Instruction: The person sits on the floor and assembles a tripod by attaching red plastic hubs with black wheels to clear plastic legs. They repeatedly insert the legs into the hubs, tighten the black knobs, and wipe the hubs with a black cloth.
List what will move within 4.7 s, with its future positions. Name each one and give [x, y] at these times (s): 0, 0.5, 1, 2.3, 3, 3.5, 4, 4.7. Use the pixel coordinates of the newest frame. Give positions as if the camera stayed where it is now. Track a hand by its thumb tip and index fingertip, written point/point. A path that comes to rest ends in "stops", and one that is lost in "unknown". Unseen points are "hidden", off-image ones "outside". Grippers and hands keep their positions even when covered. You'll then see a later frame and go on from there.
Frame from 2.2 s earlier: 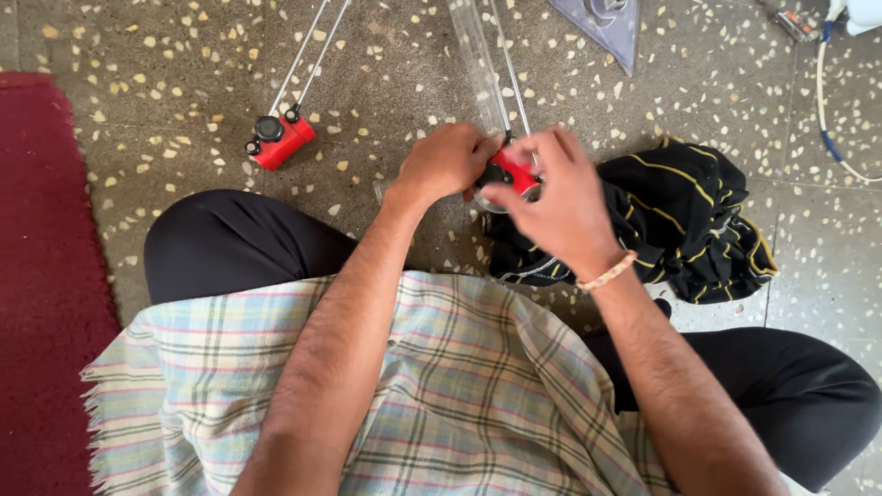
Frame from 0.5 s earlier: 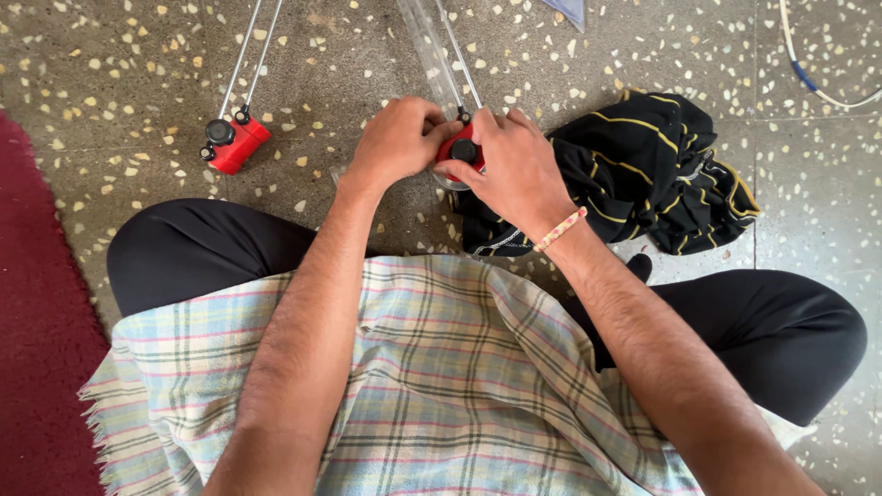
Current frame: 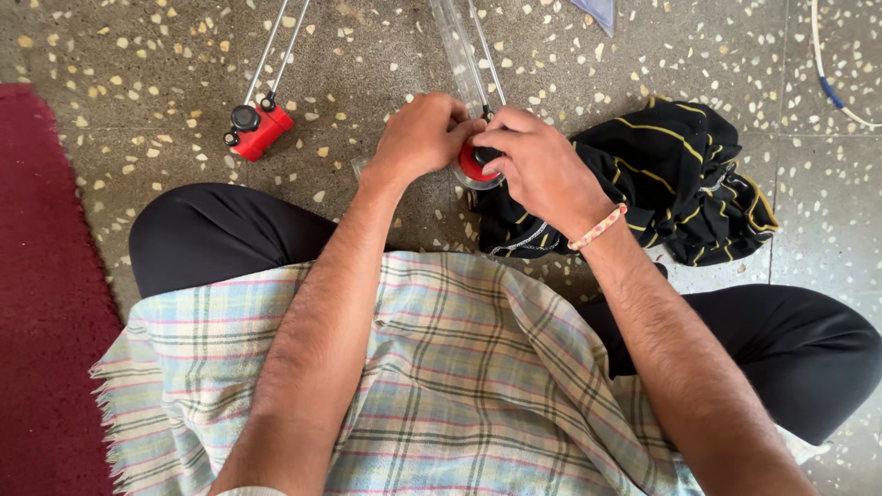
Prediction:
left hand: [481, 128]/[464, 134] [482, 129]/[466, 136] [484, 126]/[469, 136] [484, 130]/[467, 137] [480, 131]/[469, 135] [483, 132]/[467, 137] [449, 93]/[436, 114] [454, 140]/[469, 149]
right hand: [494, 168]/[477, 141] [475, 175]/[492, 142] [461, 170]/[508, 146] [473, 181]/[504, 151] [494, 168]/[470, 139] [488, 176]/[481, 153] [493, 172]/[483, 150] [505, 167]/[461, 146]

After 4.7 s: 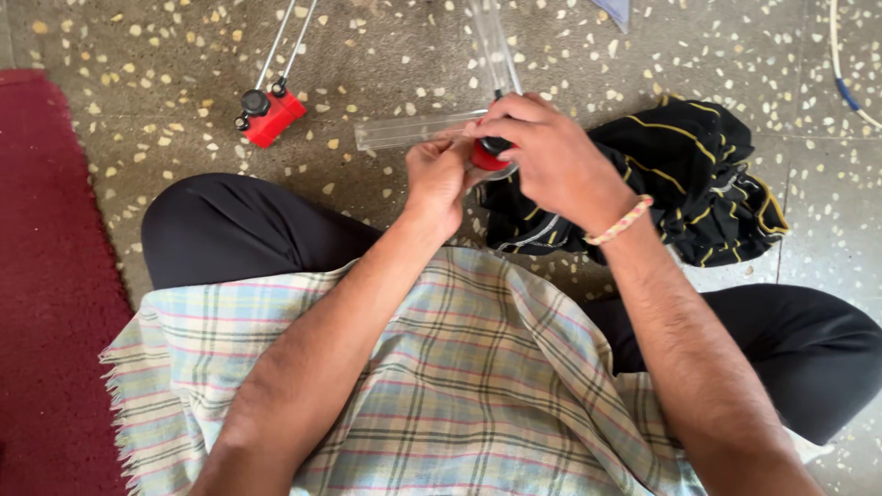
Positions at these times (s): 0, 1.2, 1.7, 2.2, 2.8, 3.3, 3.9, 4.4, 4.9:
right hand: [522, 156]/[476, 132] [471, 159]/[518, 127] [542, 91]/[541, 121] [583, 76]/[588, 141] [547, 115]/[535, 124] [519, 130]/[524, 120] [499, 168]/[472, 108] [497, 168]/[460, 124] [497, 159]/[472, 98]

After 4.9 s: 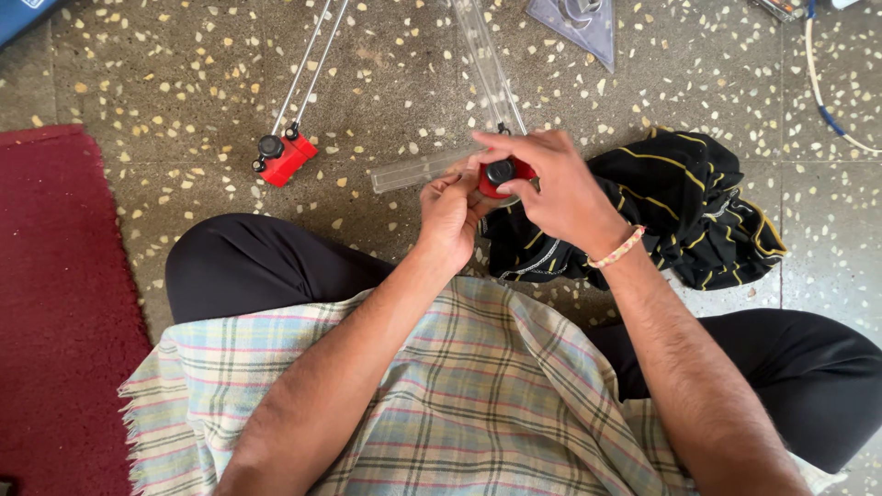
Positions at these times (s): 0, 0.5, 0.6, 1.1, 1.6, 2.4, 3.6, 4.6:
round red hub with black knob, rods and clear rulers: [500, 172] [495, 171] [495, 171] [520, 161] [612, 128] stops
red clamp hub with black knob and metal rods: [284, 157] [284, 157] [284, 157] [284, 157] [284, 157] [433, 153] [490, 159] [534, 162]
black cloth with yellow stripes: [657, 207] [657, 207] [657, 207] [657, 207] [676, 222] [696, 228] stops
left hand: [475, 160]/[490, 165] [465, 162]/[477, 170] [464, 161]/[477, 170] [485, 158]/[502, 171] [483, 152]/[461, 165] [431, 107]/[428, 109] [436, 127]/[516, 126] [478, 123]/[539, 116]
right hand: [502, 188]/[475, 133] [504, 184]/[477, 152] [499, 185]/[476, 151] [525, 164]/[514, 139] [533, 290]/[545, 273] [590, 125]/[582, 152] [502, 180]/[506, 174] [528, 163]/[515, 158]

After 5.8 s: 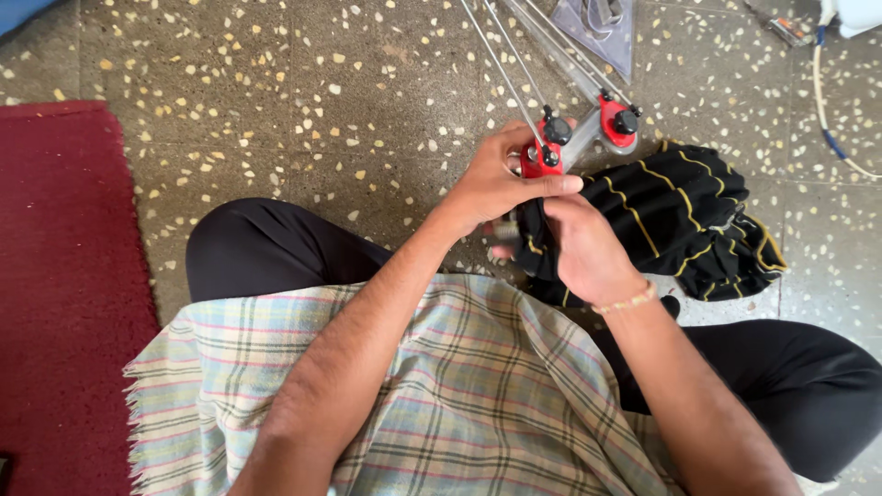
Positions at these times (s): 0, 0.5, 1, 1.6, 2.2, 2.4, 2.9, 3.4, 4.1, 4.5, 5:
red clamp hub with black knob and metal rods: [546, 149] [576, 140] [575, 145] [587, 144] [578, 146] [583, 151] [557, 180] [489, 190] stops
black cloth with yellow stripes: [655, 223] [666, 221] [665, 222] [682, 220] [689, 219] [691, 219] [693, 229] [667, 217] [664, 216] [672, 220] [672, 219]
left hand: [572, 189]/[568, 134] [543, 125]/[575, 123] [547, 153]/[563, 130] [555, 155]/[571, 126] [557, 163]/[566, 139] [557, 166]/[569, 144] [513, 134]/[563, 158] [449, 137]/[498, 168] [453, 139]/[496, 170] [456, 139]/[488, 172] [455, 135]/[497, 169]
right hand: [542, 203]/[518, 199] [577, 206]/[579, 184] [549, 207]/[562, 171] [577, 211]/[583, 173] [587, 197]/[608, 189] [595, 204]/[612, 189] [636, 163]/[640, 161] [507, 217]/[508, 196] [501, 221]/[494, 194] [493, 196]/[490, 169] [515, 213]/[490, 182]

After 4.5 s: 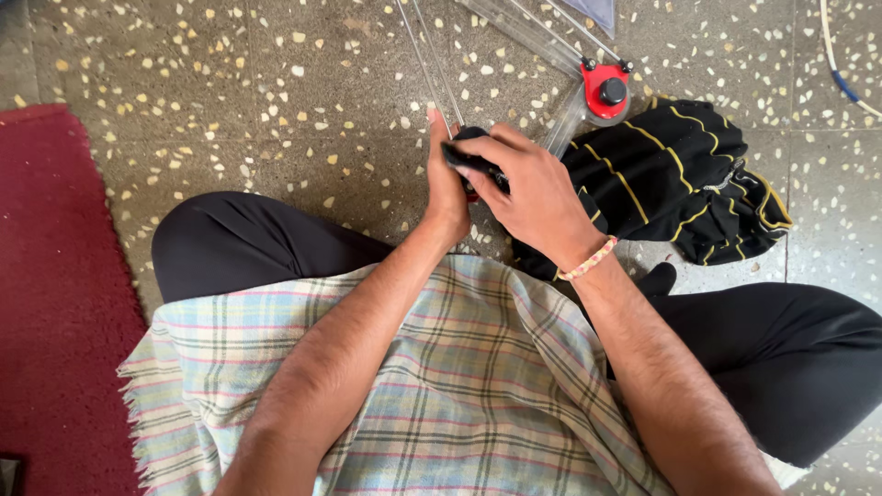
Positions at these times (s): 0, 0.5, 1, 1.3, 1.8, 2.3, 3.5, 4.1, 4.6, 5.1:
red clamp hub with black knob and metal rods: [469, 165] [467, 168] [472, 163] [459, 160] [467, 155] [471, 152] [476, 148] [482, 148] [484, 141] [462, 147]
black cloth with yellow stripes: [655, 182] [655, 181] [648, 184] [654, 191] [640, 187] [645, 186] [630, 191] [616, 192] [621, 187] [630, 188]
left hand: [431, 117]/[469, 149] [430, 113]/[477, 144] [432, 113]/[481, 142] [421, 102]/[471, 136] [429, 99]/[482, 134] [428, 93]/[486, 129] [437, 85]/[489, 120] [445, 83]/[487, 127] [443, 80]/[490, 125] [419, 94]/[472, 126]
right hand: [467, 173]/[461, 145] [493, 188]/[462, 159] [494, 156]/[489, 133] [485, 188]/[497, 182] [516, 129]/[541, 96] [525, 117]/[544, 77] [510, 123]/[533, 82] [479, 135]/[494, 117] [529, 115]/[521, 105] [476, 204]/[464, 156]

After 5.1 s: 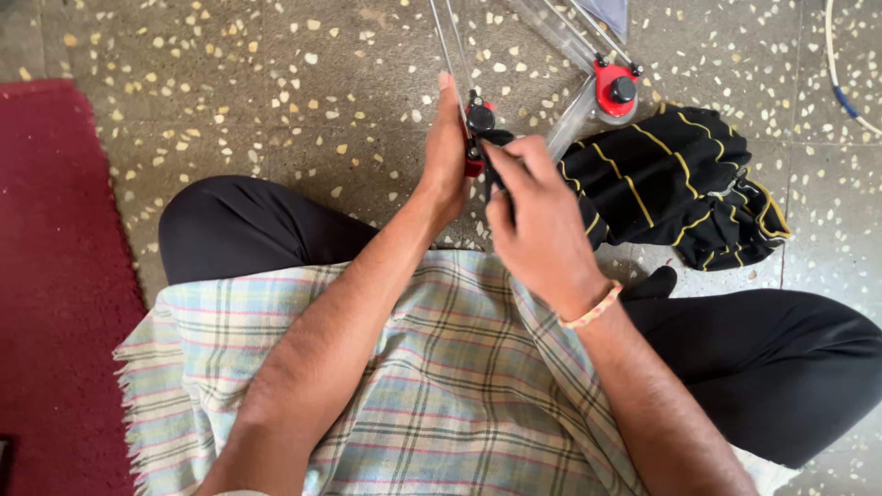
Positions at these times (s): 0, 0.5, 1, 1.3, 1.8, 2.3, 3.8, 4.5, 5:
red clamp hub with black knob and metal rods: [478, 138] [478, 140] [470, 139] [475, 139] [464, 141] [471, 144] [528, 177] [527, 172] [536, 159]
black cloth with yellow stripes: [655, 185] [681, 189] [682, 196] [672, 201] [697, 207] [683, 200] [664, 189] [646, 181] [642, 192]
left hand: [438, 81]/[489, 117] [448, 88]/[496, 119] [439, 88]/[487, 122] [445, 79]/[485, 123] [437, 89]/[483, 113] [442, 106]/[499, 121] [484, 98]/[541, 127] [514, 121]/[513, 93] [518, 125]/[521, 116]
right hand: [495, 195]/[485, 145] [496, 180]/[493, 130] [502, 189]/[497, 131] [531, 120]/[530, 122] [497, 200]/[487, 163] [494, 204]/[480, 159] [551, 152]/[533, 154] [525, 210]/[528, 121] [501, 182]/[541, 107]

